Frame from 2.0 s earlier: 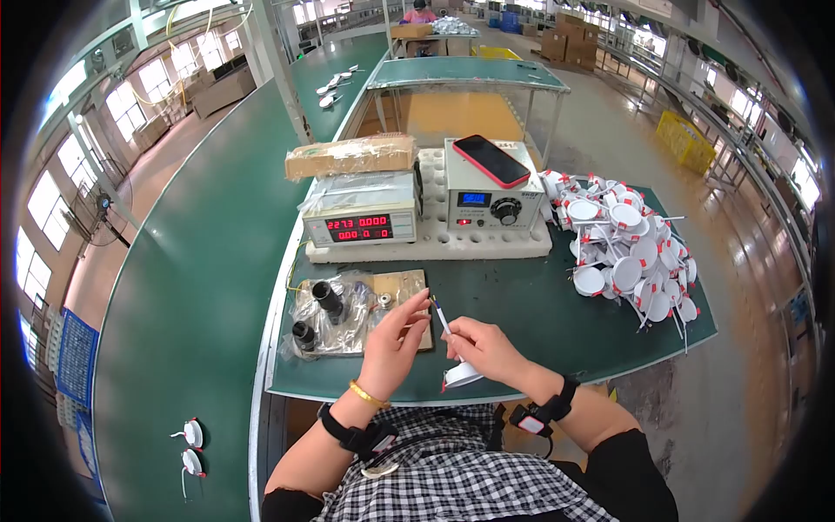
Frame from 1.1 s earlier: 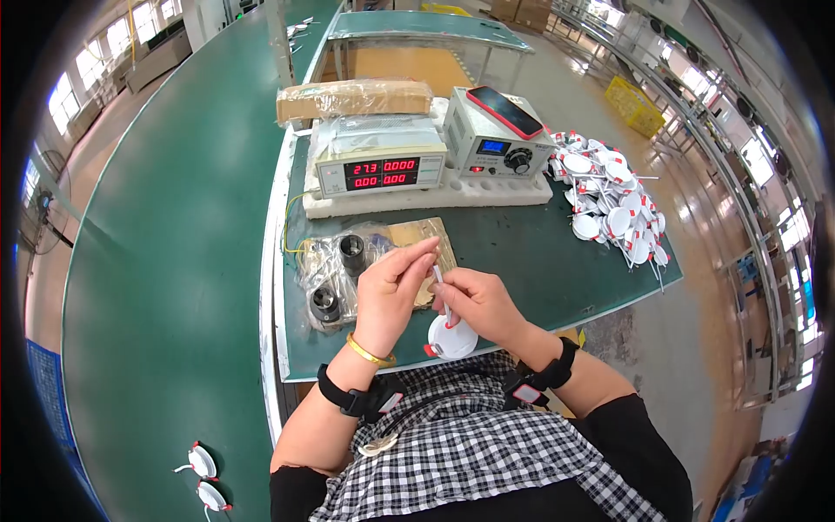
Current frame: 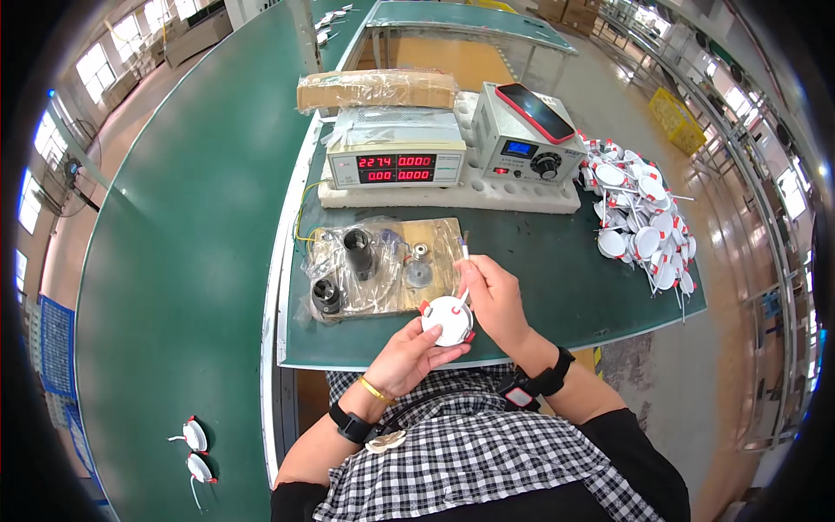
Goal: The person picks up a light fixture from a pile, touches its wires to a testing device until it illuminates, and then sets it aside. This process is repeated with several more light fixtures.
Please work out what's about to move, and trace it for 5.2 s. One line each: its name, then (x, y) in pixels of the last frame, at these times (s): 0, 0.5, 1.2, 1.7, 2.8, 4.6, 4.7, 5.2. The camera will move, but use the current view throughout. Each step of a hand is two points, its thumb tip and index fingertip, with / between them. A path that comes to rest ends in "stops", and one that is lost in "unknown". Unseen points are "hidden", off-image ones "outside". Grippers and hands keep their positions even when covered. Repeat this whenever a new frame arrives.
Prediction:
white round light fixture with red clips: (446, 320) (444, 318) (437, 320) (437, 317) (439, 317) hidden hidden (195, 441)
white round light fixture with red clips: hidden hidden hidden hidden hidden (590, 257) (559, 285) (492, 344)
left hand: (439, 326)/(454, 316) (434, 326)/(446, 316) (438, 325)/(442, 316) (429, 319)/(442, 317) (419, 314)/(445, 317) (311, 325)/(332, 311) (351, 307)/(365, 297) (484, 275)/(483, 271)
right hand: (469, 267)/(459, 265) (441, 271)/(447, 280) (440, 271)/(445, 278) (439, 270)/(446, 277) (440, 269)/(446, 276) (604, 238)/(594, 229) (589, 246)/(577, 235) (486, 298)/(482, 284)

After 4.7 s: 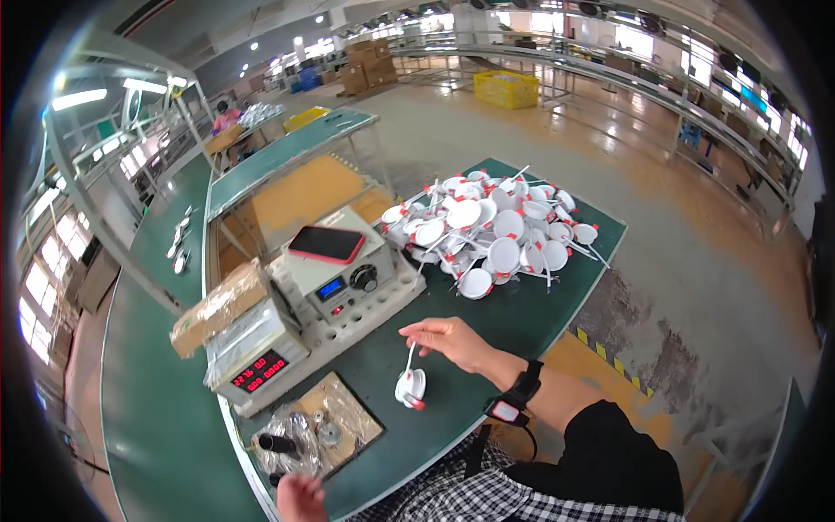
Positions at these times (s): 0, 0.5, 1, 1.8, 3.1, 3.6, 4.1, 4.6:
white round light fixture with red clips: (411, 386) (391, 462) (364, 467) (369, 460) stops
left hand: (287, 486)/(295, 473) (346, 420)/(347, 417) (320, 435)/(324, 430) (366, 469)/(378, 458) (364, 465)/(374, 456) (365, 466)/(372, 455) (366, 466)/(372, 455) (358, 465)/(373, 456)
right hand: (413, 338)/(401, 333) (364, 432)/(357, 423) (337, 433)/(337, 431) (333, 428)/(344, 428) stops

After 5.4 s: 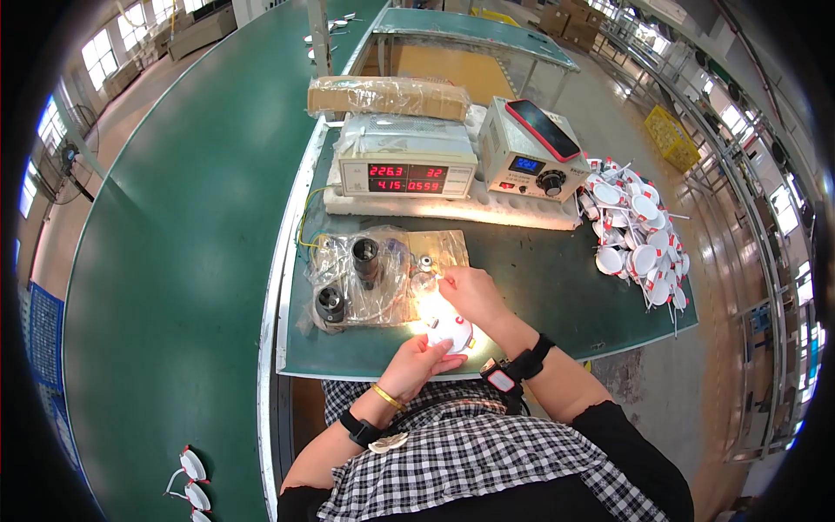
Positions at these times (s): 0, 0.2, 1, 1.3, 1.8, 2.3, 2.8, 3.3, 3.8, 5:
white round light fixture with red clips: (449, 333) (449, 333) (449, 334) (454, 332) (255, 386) (228, 410) (200, 436) (174, 461) stops
white round light fixture with red clips: hidden hidden hidden hidden (619, 260) (626, 258) (556, 300) (479, 351) (446, 322) (436, 328)
left hand: (448, 341)/(457, 340) (448, 341)/(457, 340) (451, 345)/(458, 339) (435, 329)/(457, 330) (249, 407)/(251, 385) (236, 406)/(251, 386) (461, 294)/(470, 287) (467, 293)/(480, 270) (437, 336)/(440, 320) (440, 342)/(438, 332)
right hand: (442, 282)/(449, 287) (442, 281)/(449, 287) (441, 282)/(449, 287) (443, 283)/(451, 289) (579, 250)/(579, 255) (587, 234)/(587, 233) (574, 243)/(564, 246) (482, 300)/(474, 304) (488, 271)/(472, 268) (441, 278)/(450, 288)

